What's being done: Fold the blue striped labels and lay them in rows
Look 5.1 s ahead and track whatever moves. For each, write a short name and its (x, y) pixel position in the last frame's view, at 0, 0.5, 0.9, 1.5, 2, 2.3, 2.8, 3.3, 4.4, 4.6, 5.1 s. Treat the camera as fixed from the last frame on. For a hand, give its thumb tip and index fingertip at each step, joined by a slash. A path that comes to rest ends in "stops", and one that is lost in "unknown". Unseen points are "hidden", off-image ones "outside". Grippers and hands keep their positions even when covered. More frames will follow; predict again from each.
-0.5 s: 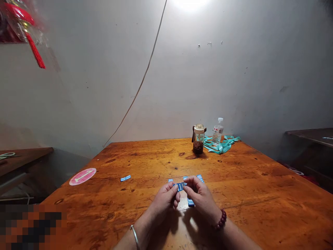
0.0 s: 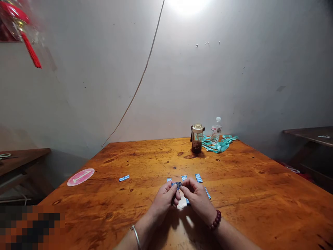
stack of blue striped labels: (177, 185) (180, 190) (179, 190) (171, 201) (170, 200) (170, 200) (170, 200) (170, 200) hidden hidden hidden
pile of blue striped labels: hidden hidden hidden hidden hidden hidden hidden hidden hidden (186, 189) (183, 198)
left hand: (178, 183)/(180, 190) (181, 190)/(181, 195) (179, 191)/(179, 196) (160, 173)/(161, 176) (164, 176)/(165, 179) (163, 175)/(164, 181) (161, 173)/(156, 184) (169, 178)/(171, 181) (178, 186)/(172, 174) (182, 188)/(180, 175) (176, 184)/(176, 175)
right hand: (182, 184)/(183, 189) (183, 183)/(183, 188) (182, 184)/(184, 191) (173, 194)/(173, 196) (172, 191)/(172, 188) (187, 174)/(185, 171) (212, 166)/(210, 166) (205, 171)/(202, 173) (192, 182)/(191, 173) (189, 188)/(183, 178) (186, 185)/(180, 185)

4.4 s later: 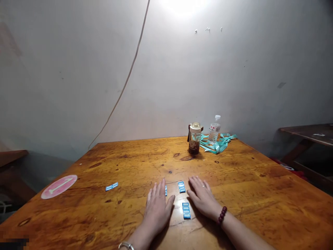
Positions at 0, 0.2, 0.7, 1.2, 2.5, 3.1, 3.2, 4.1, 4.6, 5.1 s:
pile of blue striped labels: hidden (184, 203) (180, 219) (183, 234) (171, 224) stops
left hand: (173, 197)/(167, 181) (178, 200)/(176, 184) (171, 195)/(171, 183) (175, 201)/(172, 183) (161, 193)/(164, 195) (161, 193)/(164, 194) (165, 198)/(167, 195) (160, 196)/(164, 194) (165, 194)/(166, 197) (162, 190)/(164, 189)
right hand: (189, 191)/(188, 179) (186, 200)/(180, 186) (183, 196)/(176, 196) (185, 188)/(181, 182) (183, 216)/(179, 218) (184, 197)/(181, 195) (183, 191)/(181, 189) (179, 206)/(174, 195) (179, 197)/(179, 198) (178, 194)/(177, 194)

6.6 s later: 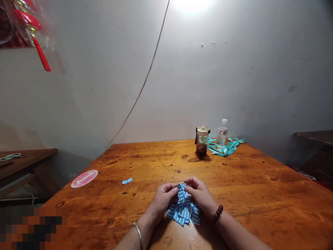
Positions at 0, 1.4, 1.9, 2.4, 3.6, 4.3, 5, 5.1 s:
small bunch of blue striped labels: (181, 187) (182, 190) (181, 189) (179, 190) (182, 189) (173, 185) (182, 194) (183, 194)
left hand: (179, 188)/(180, 191) (181, 189)/(182, 193) (181, 188)/(181, 193) (179, 188)/(178, 191) (184, 189)/(186, 194) (173, 183)/(174, 187) (184, 193)/(186, 201) (184, 193)/(186, 202)
right hand: (184, 186)/(185, 185) (185, 185)/(185, 188) (185, 186)/(184, 189) (186, 186)/(185, 190) (185, 186)/(187, 192) (191, 198)/(190, 197) (186, 195)/(184, 191) (185, 195)/(184, 193)

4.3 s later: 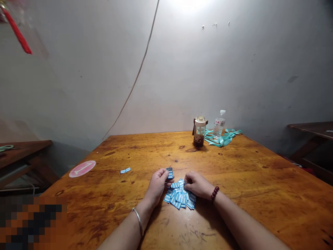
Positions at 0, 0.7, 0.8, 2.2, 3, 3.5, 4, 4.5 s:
small bunch of blue striped labels: (170, 174) (179, 181) (179, 181) (167, 171) (172, 176) (178, 182) (171, 175) (176, 178)
left hand: (170, 171)/(171, 175) (180, 180)/(182, 187) (180, 180)/(182, 188) (168, 169)/(169, 169) (173, 173)/(175, 175) (178, 177)/(182, 181) (172, 172)/(172, 173) (176, 176)/(179, 178)
right hand: (187, 185)/(186, 184) (182, 182)/(180, 179) (181, 182)/(181, 181) (186, 171)/(185, 174) (186, 171)/(186, 173) (181, 177)/(182, 181) (189, 177)/(188, 174) (181, 179)/(181, 182)

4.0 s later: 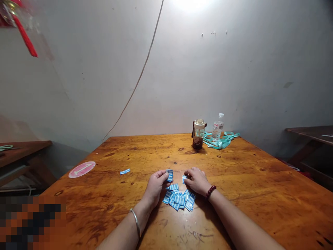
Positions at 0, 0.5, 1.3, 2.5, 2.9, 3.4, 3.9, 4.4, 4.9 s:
small bunch of blue striped labels: (170, 176) (175, 179) (176, 182) (177, 180) (175, 180) (177, 177) (176, 181) stops
left hand: (171, 173)/(171, 174) (175, 177)/(177, 179) (175, 179)/(181, 182) (176, 178)/(184, 179) (175, 179)/(180, 179) (177, 178)/(178, 181) (176, 178)/(177, 182) (175, 177)/(179, 179) (172, 174)/(178, 179)
right hand: (188, 178)/(186, 176) (180, 180)/(180, 183) (179, 180)/(181, 182) (178, 186)/(175, 176) (179, 182)/(174, 176) (181, 175)/(180, 178) (180, 179)/(176, 175) (178, 179)/(175, 175) (180, 175)/(180, 180)

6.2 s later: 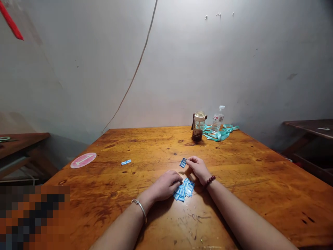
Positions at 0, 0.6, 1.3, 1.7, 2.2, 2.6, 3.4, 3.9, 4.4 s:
small bunch of blue striped labels: (183, 162) (173, 167) stops
small bunch of blue striped labels: hidden hidden hidden hidden (179, 188) (178, 178) (177, 172) stops
left hand: (182, 182)/(186, 182) (164, 161)/(167, 161) (163, 162)/(167, 163) (164, 162)/(167, 162) (168, 164)/(168, 168) (179, 174)/(180, 178) (177, 171)/(175, 173) stops
right hand: (186, 161)/(188, 163) (176, 164)/(176, 166) (174, 163)/(174, 164) (175, 172)/(174, 171) (183, 184)/(183, 184) (180, 175)/(183, 176) (180, 169)/(183, 174) (181, 168)/(183, 170) (179, 168)/(181, 172)

